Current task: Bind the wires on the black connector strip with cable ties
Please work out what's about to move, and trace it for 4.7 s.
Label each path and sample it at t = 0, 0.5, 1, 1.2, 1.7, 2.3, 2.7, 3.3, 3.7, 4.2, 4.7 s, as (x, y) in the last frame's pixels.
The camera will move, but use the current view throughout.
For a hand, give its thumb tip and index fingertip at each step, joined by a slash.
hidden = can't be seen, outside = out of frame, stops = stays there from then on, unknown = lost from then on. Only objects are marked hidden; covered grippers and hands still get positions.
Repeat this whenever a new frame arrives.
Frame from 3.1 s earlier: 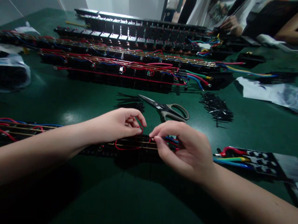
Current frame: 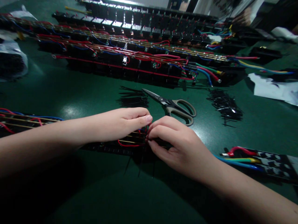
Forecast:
left hand: (153, 119)/(148, 129) (139, 126)/(148, 124) (144, 127)/(147, 120) (145, 127)/(148, 116) (146, 125)/(147, 121) (145, 124)/(146, 124) (149, 123)/(148, 123) (147, 126)/(148, 126) (148, 127)/(149, 128) stops
right hand: (151, 137)/(149, 144) (150, 137)/(146, 143) (149, 136)/(146, 141) (149, 136)/(146, 141) (150, 136)/(147, 139) (150, 135)/(146, 138) (151, 133)/(147, 136) (150, 131)/(151, 134) stops

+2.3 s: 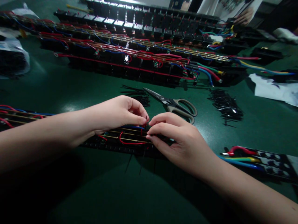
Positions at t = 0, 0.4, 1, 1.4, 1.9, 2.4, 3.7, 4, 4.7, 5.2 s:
left hand: (147, 123)/(147, 123) (150, 122)/(149, 122) (149, 124)/(149, 124) (149, 125)/(150, 127) (150, 126)/(150, 128) (150, 126)/(152, 128) (149, 126)/(151, 127) (149, 127)/(152, 129) (151, 127)/(151, 130) (151, 128)/(150, 131)
right hand: (151, 133)/(147, 136) (152, 131)/(148, 134) (151, 130)/(152, 132) (152, 127)/(153, 130) (153, 128)/(154, 130) (152, 128)/(154, 132) (156, 128)/(154, 129) stops

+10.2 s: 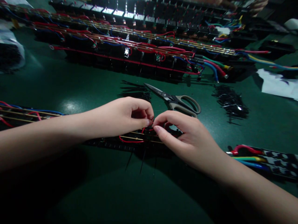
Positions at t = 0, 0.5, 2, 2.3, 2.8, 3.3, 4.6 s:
black cable tie: (152, 122) (151, 121) (147, 118) (146, 117) (145, 116) (146, 117) (148, 116)
left hand: (151, 123)/(151, 127) (151, 122)/(148, 125) (149, 121)/(147, 121) (148, 120)/(146, 121) (148, 118)/(145, 120) (148, 118)/(147, 118) (128, 99)/(130, 101)

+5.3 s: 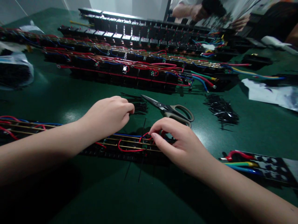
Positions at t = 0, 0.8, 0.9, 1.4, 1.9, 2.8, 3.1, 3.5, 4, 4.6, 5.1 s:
black cable tie: hidden hidden hidden hidden hidden hidden hidden hidden (137, 112) (154, 120) (155, 124)
left hand: (127, 111)/(130, 113) (127, 112)/(129, 113) (126, 112)/(129, 113) (129, 110)/(125, 114) (129, 111)/(127, 113) (129, 112)/(128, 114) (129, 112)/(128, 114) (129, 110)/(127, 113) (133, 112)/(135, 111) (140, 126)/(140, 127) (141, 127)/(141, 129)
right hand: (153, 133)/(150, 138) (153, 132)/(150, 137) (153, 132)/(150, 137) (153, 133)/(150, 138) (153, 132)/(150, 138) (153, 133)/(150, 138) (153, 133)/(150, 137) (153, 133)/(151, 138) (153, 132)/(149, 136) (158, 121)/(156, 120) (160, 120)/(158, 126)

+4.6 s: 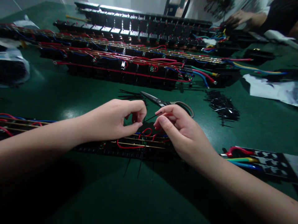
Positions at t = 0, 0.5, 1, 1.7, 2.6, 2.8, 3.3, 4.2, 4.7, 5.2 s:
black connector strip with wires: (131, 142) (131, 142) (132, 142) (149, 140) (166, 140) (170, 140) (181, 140) (180, 144) stops
black cable tie: (142, 125) (142, 125) (142, 125) (159, 122) hidden hidden hidden hidden hidden hidden
black cable tie: (154, 116) (154, 120) (154, 121) (153, 121) (156, 121) (155, 122) (155, 122) (154, 121) stops
left hand: (139, 123)/(139, 124) (140, 123)/(140, 125) (117, 140)/(118, 139) (124, 142)/(124, 135) (123, 135)/(121, 132) (130, 135)/(130, 132) (136, 138)/(133, 132) (143, 123)/(143, 125) (144, 125)/(144, 127) (143, 126)/(143, 130)
right hand: (157, 117)/(155, 116) (160, 116)/(158, 122) (161, 117)/(158, 123) (170, 118)/(168, 123) (167, 119)/(167, 126) (166, 121)/(165, 128) (168, 120)/(166, 126) (158, 121)/(159, 126) (159, 122)/(156, 123) (160, 122)/(156, 123)

